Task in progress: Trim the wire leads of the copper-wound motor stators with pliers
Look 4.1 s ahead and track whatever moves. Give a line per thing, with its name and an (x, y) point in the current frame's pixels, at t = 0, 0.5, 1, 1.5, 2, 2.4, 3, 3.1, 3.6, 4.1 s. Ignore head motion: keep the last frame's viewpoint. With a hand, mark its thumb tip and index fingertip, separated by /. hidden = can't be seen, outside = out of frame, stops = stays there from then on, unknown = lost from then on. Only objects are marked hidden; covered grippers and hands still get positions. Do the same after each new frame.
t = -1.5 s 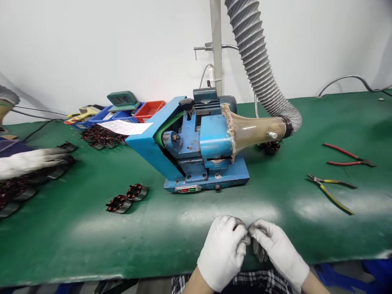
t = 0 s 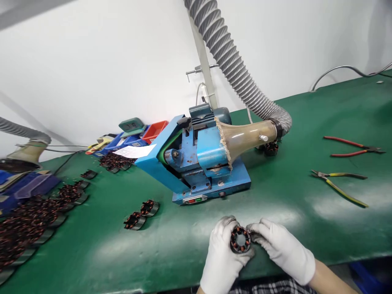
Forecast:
copper-wound motor stator: (240, 239) (236, 251) (246, 259) (246, 270) (249, 258) (232, 244) (233, 246) (234, 247) (235, 252) (236, 272)
left hand: (244, 252)/(237, 223) (243, 258)/(232, 236) (252, 267)/(239, 237) (248, 273)/(239, 240) (234, 256)/(244, 240) (238, 261)/(235, 233) (238, 259)/(234, 230) (235, 257)/(235, 231) (240, 266)/(238, 237) (245, 283)/(230, 248)
right hand: (257, 234)/(247, 233) (256, 245)/(257, 254) (260, 242)/(255, 247) (259, 246)/(256, 253) (251, 237)/(253, 250) (258, 234)/(252, 242) (250, 239)/(245, 244) (249, 239)/(246, 247) (257, 247)/(244, 247) (244, 247)/(253, 255)

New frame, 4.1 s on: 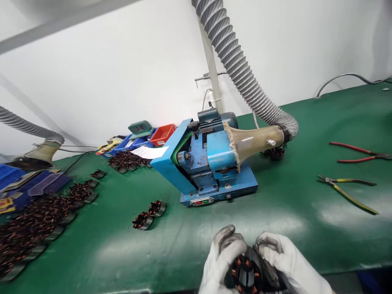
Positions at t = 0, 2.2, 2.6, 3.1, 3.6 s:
copper-wound motor stator: (246, 273) (257, 254) stops
yellow-handled pliers: (345, 189) (310, 263) (292, 272) (293, 271) (287, 268)
left hand: (255, 285)/(240, 249) (259, 247)/(266, 257) (257, 249)/(264, 256) (260, 248)/(267, 251) (258, 249)/(267, 250)
right hand: (255, 247)/(263, 257) (306, 270)/(297, 253) (292, 289)/(278, 275) (290, 287)/(279, 268) (285, 283)/(273, 269)

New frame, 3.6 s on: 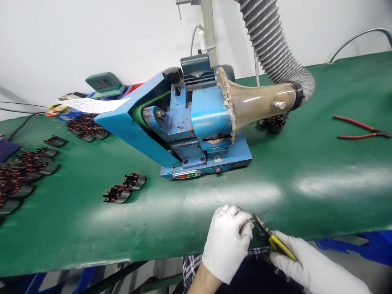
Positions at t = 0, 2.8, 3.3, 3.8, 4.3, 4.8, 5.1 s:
copper-wound motor stator: (116, 194) (116, 194) (112, 200) (221, 214) (235, 218) (231, 216) (233, 215)
yellow-handled pliers: (274, 241) hidden hidden hidden (358, 164) stops

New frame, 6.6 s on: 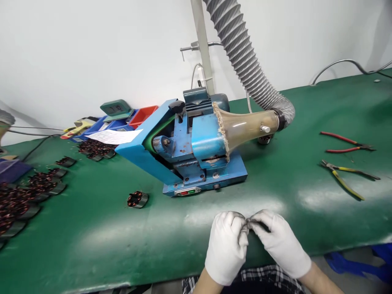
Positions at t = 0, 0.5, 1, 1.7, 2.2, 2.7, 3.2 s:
copper-wound motor stator: (246, 227) (245, 229) (232, 228) (236, 246) (233, 238) (235, 252) (233, 237)
left hand: (240, 228)/(247, 228) (241, 230)/(248, 227) (237, 237)/(229, 213) (234, 248)/(229, 228) (239, 265)/(226, 223) (245, 273)/(234, 235) (229, 248)/(237, 226)
right hand: (255, 220)/(251, 221) (257, 226)/(246, 226) (251, 222)/(241, 222) (251, 237)/(250, 246) (249, 238)/(249, 248) (252, 239)/(248, 247) (241, 228)/(241, 242)

